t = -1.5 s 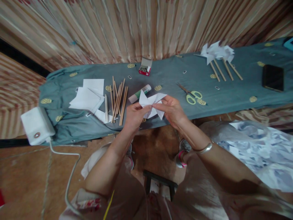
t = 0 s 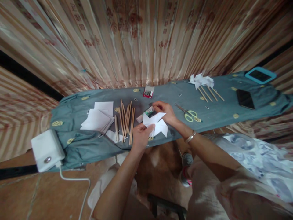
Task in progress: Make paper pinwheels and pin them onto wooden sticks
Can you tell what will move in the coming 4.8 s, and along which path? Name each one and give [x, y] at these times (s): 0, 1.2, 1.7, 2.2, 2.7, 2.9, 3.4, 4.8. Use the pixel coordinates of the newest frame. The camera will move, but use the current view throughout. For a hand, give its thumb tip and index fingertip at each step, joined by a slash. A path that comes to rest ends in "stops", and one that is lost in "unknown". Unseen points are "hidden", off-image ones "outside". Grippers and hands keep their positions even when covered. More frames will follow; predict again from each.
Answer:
white paper pinwheel: [155, 123] [157, 124] [157, 123] [156, 122] [156, 121] [155, 122] [165, 114] [157, 112]
left hand: [158, 124]/[154, 124] [160, 124]/[157, 123] [161, 123]/[157, 123] [159, 123]/[155, 123] [162, 123]/[155, 122] [162, 123]/[155, 122] [172, 115]/[167, 114] [161, 112]/[156, 113]
right hand: [154, 107]/[151, 106] [147, 93]/[146, 94] [149, 90]/[148, 92] [160, 102]/[160, 103] [163, 116]/[160, 116] [161, 118]/[159, 120] [166, 122]/[161, 119] [166, 122]/[164, 124]

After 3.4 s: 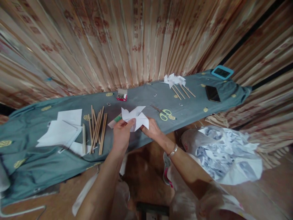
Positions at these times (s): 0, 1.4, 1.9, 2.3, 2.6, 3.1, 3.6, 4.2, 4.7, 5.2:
white paper pinwheel: [136, 118] [128, 117] [128, 117] [132, 118] [135, 118] stops
small metal thumbtack: hidden hidden [145, 113] [136, 119] [136, 120] stops
left hand: [137, 119]/[134, 118] [129, 116]/[125, 118] [128, 118]/[126, 118] [132, 119]/[131, 118] [135, 119]/[134, 117] [137, 120]/[136, 118] [136, 119]/[136, 118] [138, 120]/[136, 118] stops
right hand: [141, 125]/[136, 123] [140, 125]/[139, 128] [145, 118]/[145, 119] [137, 120]/[138, 120] [137, 121]/[138, 121] stops

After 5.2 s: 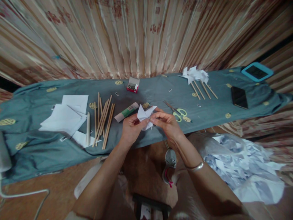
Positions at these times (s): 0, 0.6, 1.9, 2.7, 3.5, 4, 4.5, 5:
white paper pinwheel: [147, 116] [148, 116] [152, 120] stops
left hand: [152, 120]/[149, 115] [152, 119]/[148, 116] [153, 122]/[150, 119] [153, 121]/[151, 118] [155, 120]/[151, 118] [156, 121]/[151, 120] [152, 120]/[149, 123] [156, 122]/[150, 118]
right hand: [149, 120]/[151, 119] [150, 119]/[155, 113] [153, 122]/[154, 121] stops

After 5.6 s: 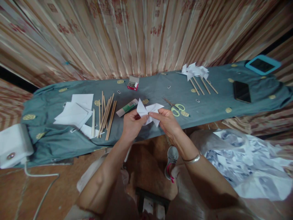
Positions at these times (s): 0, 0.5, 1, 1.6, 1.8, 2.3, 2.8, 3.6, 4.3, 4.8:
white paper pinwheel: [149, 112] [149, 113] [147, 112] [144, 114] [143, 115] [141, 117] [141, 117] [143, 116] [144, 117] [150, 116]
small metal thumbtack: [149, 113] [149, 114] [148, 114] [144, 116] [144, 116] [141, 118] [142, 117] [144, 117] [144, 117] [150, 116]
left hand: [153, 116]/[149, 112] [153, 117]/[148, 114] [152, 117]/[147, 113] [146, 113]/[143, 115] [145, 114]/[142, 115] [142, 115]/[139, 115] [124, 107]/[123, 107] [126, 110]/[124, 110] [116, 113]/[116, 114] [115, 112]/[115, 114]
right hand: [149, 114]/[151, 114] [148, 114]/[149, 113] [147, 114]/[148, 113] [143, 116]/[144, 114] [143, 117]/[143, 115] [140, 119]/[141, 117] [141, 118]/[141, 116] [143, 117]/[143, 115] [144, 117]/[145, 116] [151, 117]/[151, 115]

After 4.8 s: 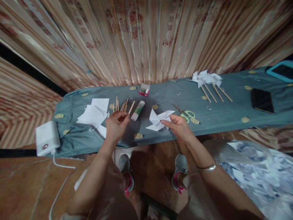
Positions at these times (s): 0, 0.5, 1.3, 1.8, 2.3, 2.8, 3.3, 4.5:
white paper pinwheel: [160, 120] [157, 139] [151, 133] [152, 135] [149, 134] stops
wooden stick: [125, 121] [148, 145] [149, 147] [149, 148] [150, 151] stops
small metal thumbtack: [160, 120] [158, 138] [155, 135] [153, 134] hidden hidden hidden hidden
left hand: [128, 115]/[128, 117] [148, 143]/[149, 147] [150, 140]/[152, 146] [150, 142]/[151, 146] [151, 142]/[150, 147] [149, 140]/[151, 150] stops
right hand: [161, 122]/[160, 120] [158, 139]/[157, 138] [155, 132]/[152, 133] [153, 133]/[152, 134] [154, 132]/[150, 133] stops

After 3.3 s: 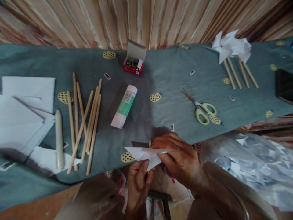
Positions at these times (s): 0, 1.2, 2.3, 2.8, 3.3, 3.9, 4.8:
white paper pinwheel: [150, 153] [149, 154] [149, 143] [149, 146] [151, 145] [149, 142] [147, 141]
wooden stick: [148, 174] [148, 173] [149, 193] [148, 195] [151, 197] [152, 193] [153, 188]
left hand: [148, 159]/[149, 173] [148, 159]/[150, 172] [157, 180]/[150, 167] [158, 180]/[150, 168] [156, 183]/[154, 170] [155, 178]/[155, 170] [154, 174]/[155, 171]
right hand: [158, 150]/[153, 152] [156, 150]/[151, 151] [146, 142]/[154, 140] [148, 137]/[156, 139] [152, 141]/[154, 140] [151, 140]/[151, 136] [150, 139]/[148, 130]

